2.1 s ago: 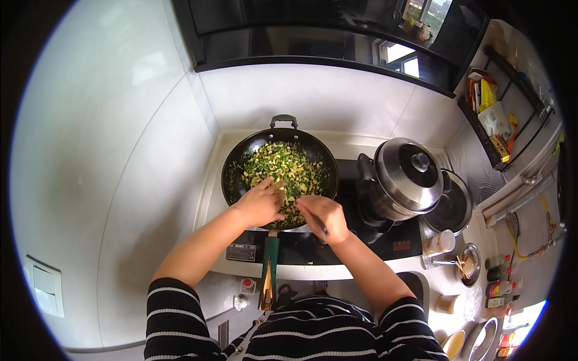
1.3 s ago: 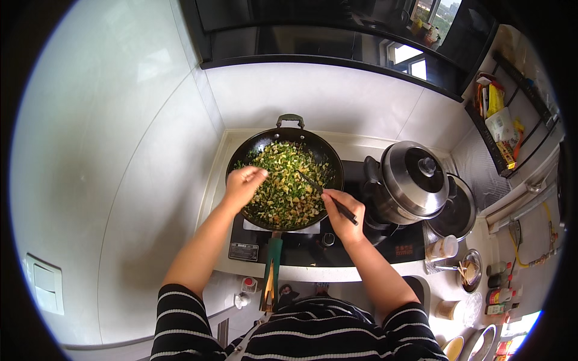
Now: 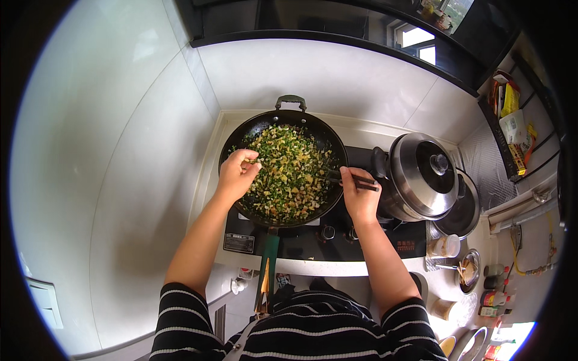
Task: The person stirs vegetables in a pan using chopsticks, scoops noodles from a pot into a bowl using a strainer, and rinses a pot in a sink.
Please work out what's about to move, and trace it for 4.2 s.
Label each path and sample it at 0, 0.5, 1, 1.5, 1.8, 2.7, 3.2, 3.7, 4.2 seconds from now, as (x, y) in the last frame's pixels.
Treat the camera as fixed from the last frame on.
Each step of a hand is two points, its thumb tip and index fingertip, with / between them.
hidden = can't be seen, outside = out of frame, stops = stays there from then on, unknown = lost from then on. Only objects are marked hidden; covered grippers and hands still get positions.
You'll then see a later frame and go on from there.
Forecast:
dark chopsticks: (348, 180) (342, 182) (341, 191) (342, 190) (344, 184) (303, 186) (324, 131) (300, 160) (340, 147)
left hand: (258, 165)/(256, 156) (260, 177)/(259, 169) (254, 180)/(254, 174) (258, 178)/(256, 172) (258, 177)/(258, 171) (248, 171)/(248, 166) (249, 168)/(249, 163) (242, 162)/(242, 158) (244, 164)/(244, 160)
right hand: (344, 169)/(347, 173) (340, 169)/(341, 174) (339, 179)/(340, 187) (342, 179)/(344, 185) (335, 175)/(339, 180) (296, 188)/(295, 184) (320, 125)/(323, 127) (291, 156)/(294, 158) (336, 139)/(337, 140)

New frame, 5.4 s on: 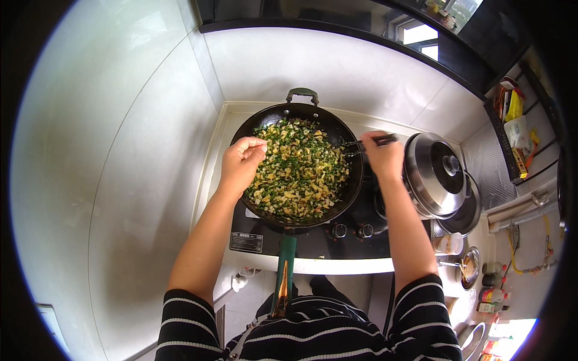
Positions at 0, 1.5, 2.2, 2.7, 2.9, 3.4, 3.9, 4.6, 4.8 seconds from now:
dark chopsticks: (365, 144) (327, 193) (330, 157) (301, 166) (341, 144) (298, 139) (315, 155) (300, 215) (300, 215)
left hand: (264, 148)/(265, 144) (263, 155)/(264, 152) (263, 152)/(264, 149) (257, 150)/(259, 147) (256, 154)/(257, 150) (253, 152)/(255, 148) (268, 150)/(270, 147) (322, 173)/(323, 170) (387, 159)/(386, 156)
right hand: (364, 136)/(368, 139) (312, 194)/(313, 193) (334, 147)/(333, 151) (295, 162)/(296, 162) (333, 138)/(335, 139) (290, 135)/(292, 138) (315, 148)/(316, 151) (331, 239)/(325, 213) (403, 202)/(408, 199)

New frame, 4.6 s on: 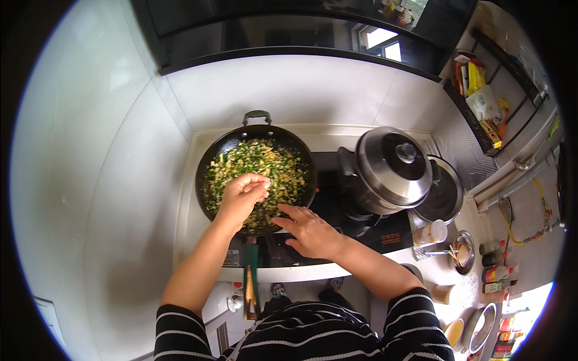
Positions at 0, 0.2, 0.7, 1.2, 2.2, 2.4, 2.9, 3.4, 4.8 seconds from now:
steel pot lid with knob: (395, 165) (395, 165) (395, 165) (417, 141) (437, 183) (436, 183) (432, 188) (434, 194) (434, 194)
left hand: (266, 184)/(268, 181) (320, 159)/(321, 157) (376, 133)/(374, 135) (405, 105)/(408, 108) (367, 147)/(368, 149) (362, 149)/(365, 151) (364, 146)/(365, 148) (339, 140)/(342, 141) (420, 152)/(423, 154)
right hand: (289, 243)/(277, 219) (347, 197)/(351, 192) (394, 155)/(396, 137) (432, 127)/(434, 117) (444, 190)/(441, 184) (443, 190)/(438, 185) (457, 198)/(445, 197) (468, 180)/(465, 175) (421, 263)/(426, 265)

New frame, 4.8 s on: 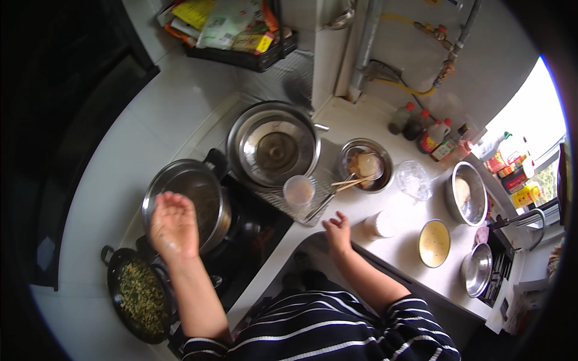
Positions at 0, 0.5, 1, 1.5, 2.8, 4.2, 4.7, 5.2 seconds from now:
yellow enamel bowl with blue rim: (434, 243) (434, 243) (434, 243) (437, 241) (210, 229) (145, 234) (145, 249) (138, 272)
wire strainer with steel handle: (331, 196) (331, 196) (331, 196) (331, 196) (331, 196) (365, 165) (363, 156) (189, 204)
left hand: (156, 201)/(162, 196) (391, 228)/(395, 231) (426, 242)/(428, 234) (432, 235)/(430, 231) (191, 262)/(180, 241) (148, 265)/(141, 257) (148, 279)/(142, 271) (148, 302)/(142, 295)
right hand: (323, 222)/(336, 213) (404, 272)/(406, 266) (438, 286)/(436, 283) (444, 269)/(444, 264) (363, 199)/(361, 195) (369, 182)/(369, 177) (383, 162)/(378, 157) (212, 203)/(202, 202)

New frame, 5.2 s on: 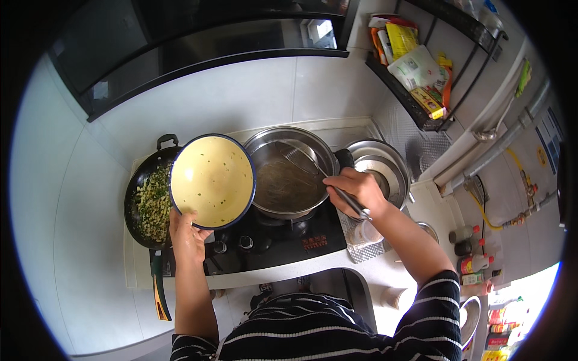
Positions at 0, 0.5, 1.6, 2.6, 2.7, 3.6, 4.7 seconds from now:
yellow enamel bowl with blue rim: (212, 181) (206, 195) (210, 187) (207, 185) (205, 185) (204, 181) (214, 176)
wire strainer with steel handle: (323, 176) (312, 202) (315, 167) (306, 180) (308, 182) (328, 180) (356, 149)
clump of glass noodles: (284, 183) (284, 183) (286, 183) (271, 176) (271, 176) (276, 158) (288, 127)
left hand: (192, 211)/(187, 199) (188, 224)/(183, 213) (190, 217)/(186, 206) (187, 218)/(182, 206) (186, 218)/(180, 206) (186, 211)/(178, 209) (192, 202)/(186, 203)
right hand: (334, 189)/(330, 182) (328, 213)/(323, 210) (325, 173)/(321, 170) (336, 172)/(328, 176) (337, 177)/(329, 178) (384, 190)/(369, 187) (431, 169)/(411, 162)

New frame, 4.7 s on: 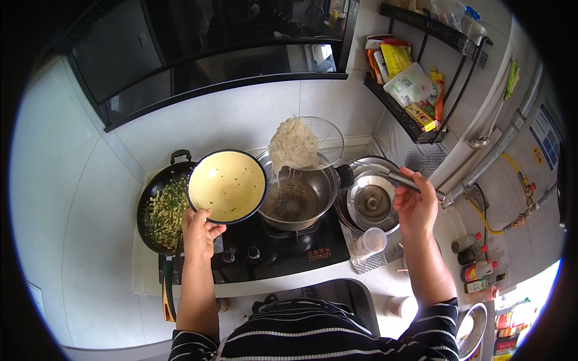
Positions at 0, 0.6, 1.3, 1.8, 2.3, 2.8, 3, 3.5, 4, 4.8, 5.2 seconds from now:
yellow enamel bowl with blue rim: (227, 187) (228, 185) (228, 185) (229, 186) (229, 186) (233, 185) (233, 186) (234, 186) (234, 185) (231, 180) (231, 175)
left hand: (207, 209)/(200, 210) (209, 207)/(201, 209) (208, 206)/(200, 209) (209, 208)/(201, 209) (209, 208)/(201, 210) (214, 207)/(206, 208) (214, 207)/(207, 207) (215, 206)/(207, 208) (214, 207)/(206, 209) (211, 200)/(204, 201) (211, 194)/(205, 197)

